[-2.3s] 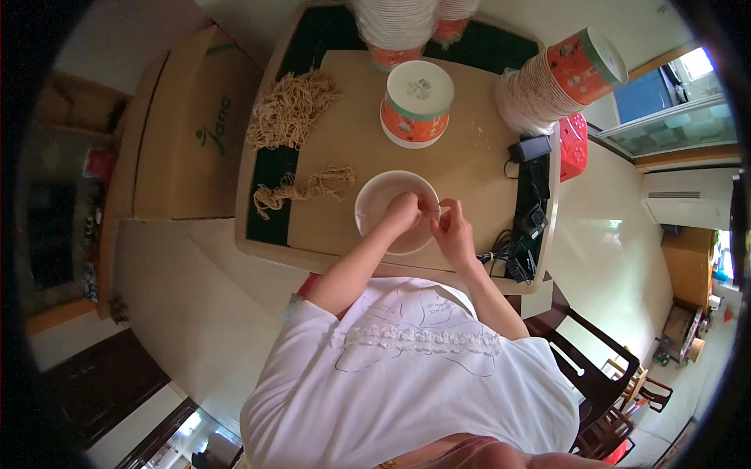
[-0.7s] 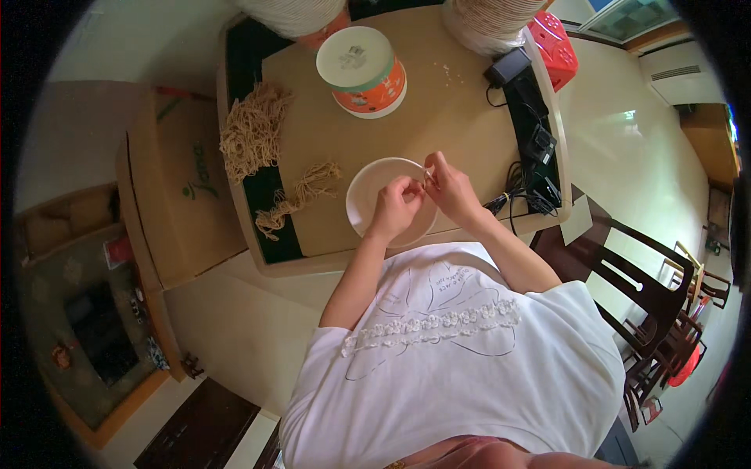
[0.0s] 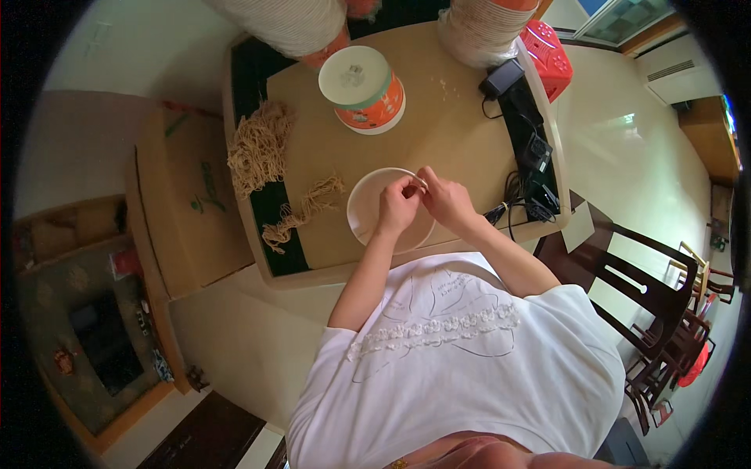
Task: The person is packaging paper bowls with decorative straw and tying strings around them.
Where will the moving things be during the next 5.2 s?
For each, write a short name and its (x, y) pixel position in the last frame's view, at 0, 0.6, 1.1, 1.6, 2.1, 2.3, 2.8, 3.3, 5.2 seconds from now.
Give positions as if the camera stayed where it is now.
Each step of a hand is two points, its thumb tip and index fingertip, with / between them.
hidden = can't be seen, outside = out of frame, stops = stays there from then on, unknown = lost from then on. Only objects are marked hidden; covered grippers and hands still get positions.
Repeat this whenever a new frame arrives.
orange and white paper bowl: (391, 210) (393, 208) (408, 220) (402, 217) (401, 213) (402, 207) (409, 200) (401, 202) (402, 196)
tan string: (422, 188) (424, 193) (416, 184) (420, 185) (441, 208) (440, 201) (435, 171) (430, 168) (424, 172)
left hand: (419, 190)/(421, 189) (421, 203)/(419, 205) (407, 195)/(406, 194) (413, 191)/(415, 191) (446, 242)/(448, 244) (442, 237)/(444, 241) (419, 205)/(414, 204) (424, 174)/(420, 170) (425, 176)/(424, 177)
right hand: (422, 193)/(423, 178) (428, 185)/(424, 172) (431, 188)/(423, 176) (428, 187)/(423, 176) (436, 186)/(428, 174) (436, 179)/(426, 166) (446, 172)/(437, 158) (436, 173)/(432, 154) (436, 171)/(427, 164)

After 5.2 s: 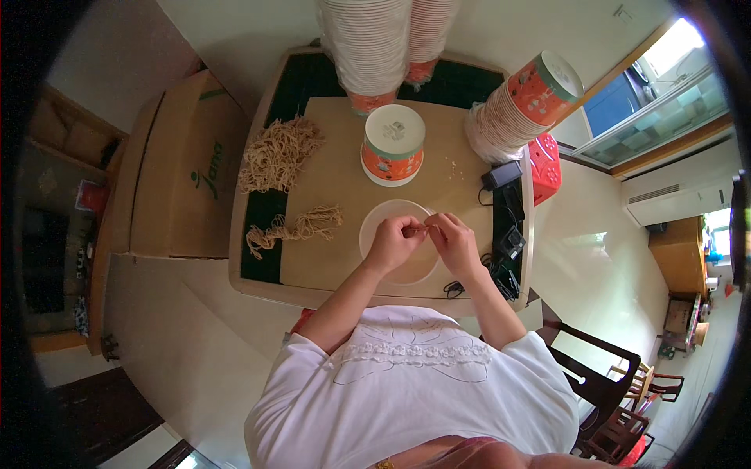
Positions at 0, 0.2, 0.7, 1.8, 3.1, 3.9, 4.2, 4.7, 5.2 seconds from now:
orange and white paper bowl: (400, 242) (395, 242) (399, 253) (397, 249) (384, 266) (382, 267) (380, 259) (396, 254) (400, 235)
tan string: (425, 227) (423, 226) (421, 231) (425, 236) (406, 245) (403, 247) (411, 249) (417, 239) (423, 231)
left hand: (424, 232)/(422, 233) (417, 231)/(413, 232) (414, 234)/(410, 232) (417, 249)/(414, 251) (393, 246)/(388, 245) (392, 249)/(390, 254) (409, 263)/(406, 264) (406, 241)/(407, 245) (406, 242)/(407, 245)
right hand: (436, 229)/(432, 222) (433, 229)/(432, 224) (432, 233)/(431, 231) (432, 235)/(433, 224) (418, 253)/(425, 241) (416, 255)/(421, 246) (417, 246)/(421, 239) (456, 227)/(454, 225) (641, 413)/(645, 411)

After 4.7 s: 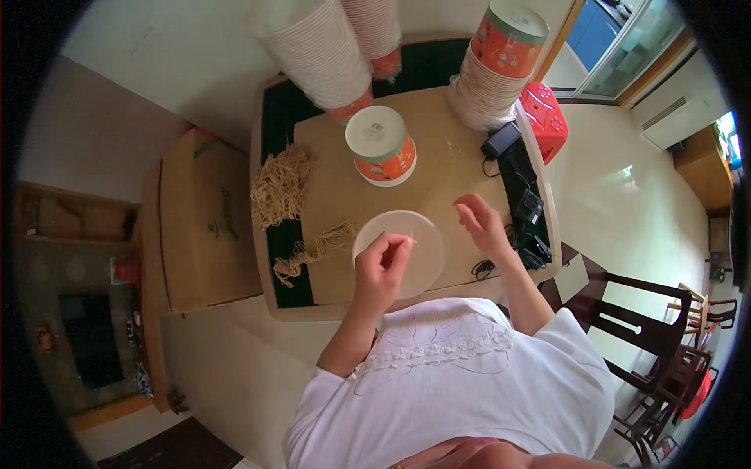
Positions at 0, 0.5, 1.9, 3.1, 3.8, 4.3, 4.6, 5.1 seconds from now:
orange and white paper bowl: (399, 253) (398, 234) (413, 249) (395, 249) (496, 172) (555, 59) (540, 33) outside
tan string: (415, 233) (419, 224) (430, 229) (435, 218) (431, 216) hidden hidden hidden
left hand: (405, 238)/(407, 242) (404, 240)/(407, 242) (422, 240)/(421, 244) (430, 216)/(431, 219) (418, 223)/(418, 217) (397, 246)/(400, 242) (392, 256)/(395, 252) (384, 257)/(387, 253)
right hand: (457, 207)/(456, 206) (641, 430)/(635, 440) (618, 417)/(622, 410) (436, 221)/(428, 233) (544, 166)/(540, 167) (605, 61)/(608, 65) (569, 16)/(574, 22) outside

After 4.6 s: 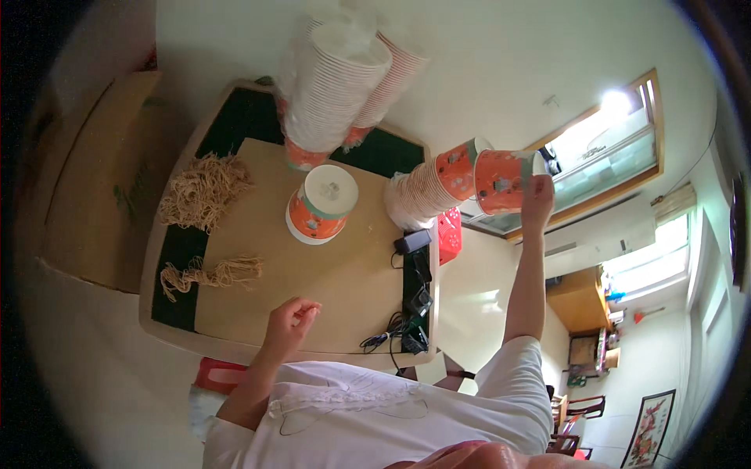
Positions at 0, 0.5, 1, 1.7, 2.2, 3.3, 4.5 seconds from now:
orange and white paper bowl: (507, 182) (505, 140) (512, 148) (488, 158) (472, 172) stops
orange and white paper bowl: (324, 203) (324, 203) (324, 203) (324, 203) (324, 203) (322, 200) (358, 314)
left hand: (314, 311)/(317, 308) (305, 310)/(308, 307) (316, 304)/(319, 302) (317, 306)/(319, 305) (320, 308)/(323, 306) (311, 237)/(311, 243) (303, 290)/(303, 274)
right hand: (532, 178)/(533, 182) (545, 143)/(544, 142) (557, 165)/(556, 160) (516, 159)/(516, 154) (488, 173)/(489, 162) (331, 217)/(332, 213) (389, 273)/(382, 272)

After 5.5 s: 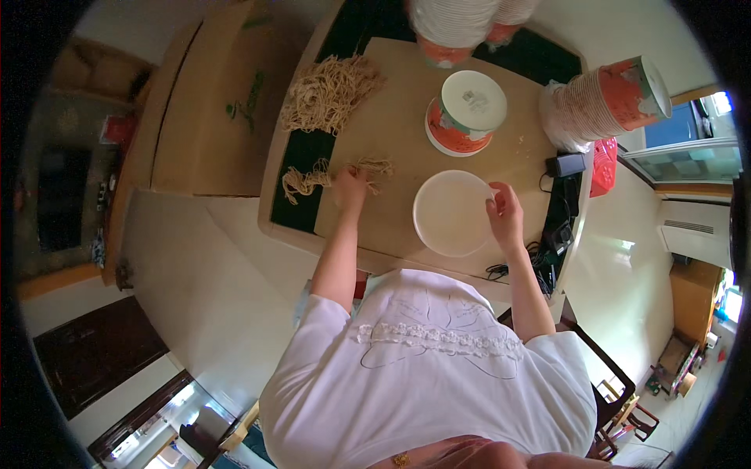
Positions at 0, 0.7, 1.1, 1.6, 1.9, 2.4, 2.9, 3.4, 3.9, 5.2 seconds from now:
orange and white paper bowl: (455, 213) (453, 211) (454, 211) (454, 211) (454, 211) (454, 211) (424, 235) (426, 234) (426, 234) (418, 231)
tan string: hidden hidden (375, 168) (379, 164) (512, 139) (538, 201) (505, 199) (493, 222) (459, 229) (457, 222)
left hand: (364, 170)/(359, 171) (308, 144)/(309, 149) (364, 161)/(362, 158) (319, 192)/(318, 182) (298, 201)/(295, 195) (420, 223)/(410, 208) (438, 200)/(453, 188) (446, 236)/(449, 233) (442, 231)/(444, 230) (453, 230)/(447, 222)
right hand: (489, 203)/(493, 186) (493, 205)/(493, 196) (379, 194)/(375, 184) (385, 173)/(379, 173) (551, 130)/(541, 118) (548, 206)/(542, 204) (513, 203)/(510, 204) (504, 224)/(504, 217) (461, 234)/(461, 230) (458, 222)/(456, 219)

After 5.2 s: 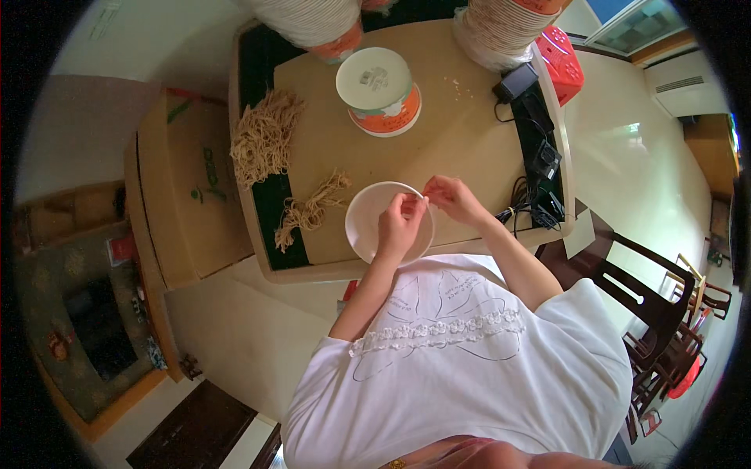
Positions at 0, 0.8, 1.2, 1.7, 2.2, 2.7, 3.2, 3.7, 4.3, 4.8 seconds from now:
orange and white paper bowl: (390, 224) (369, 227) (375, 226) (389, 212) (396, 218) (392, 219) (393, 220) (393, 222) (393, 224) (394, 228)
tan string: (426, 197) (449, 194) (451, 192) (447, 193) (373, 183) (424, 222) (420, 214) (427, 218) (430, 214) (405, 209)
left hand: (424, 206)/(416, 202) (393, 242)/(383, 220) (403, 230)/(403, 215) (423, 217)/(423, 214) (416, 220)/(415, 220) (419, 219)/(420, 207) (420, 215)/(418, 214) (417, 211)/(418, 201) (427, 200)/(423, 207) (432, 219)/(436, 230)
right hand: (428, 197)/(425, 195) (401, 226)/(403, 219) (414, 222)/(414, 216) (455, 213)/(448, 202) (383, 199)/(379, 193) (431, 228)/(431, 222) (431, 223)/(431, 217) (435, 223)/(432, 218) (436, 221)/(434, 215) (447, 224)/(444, 220)

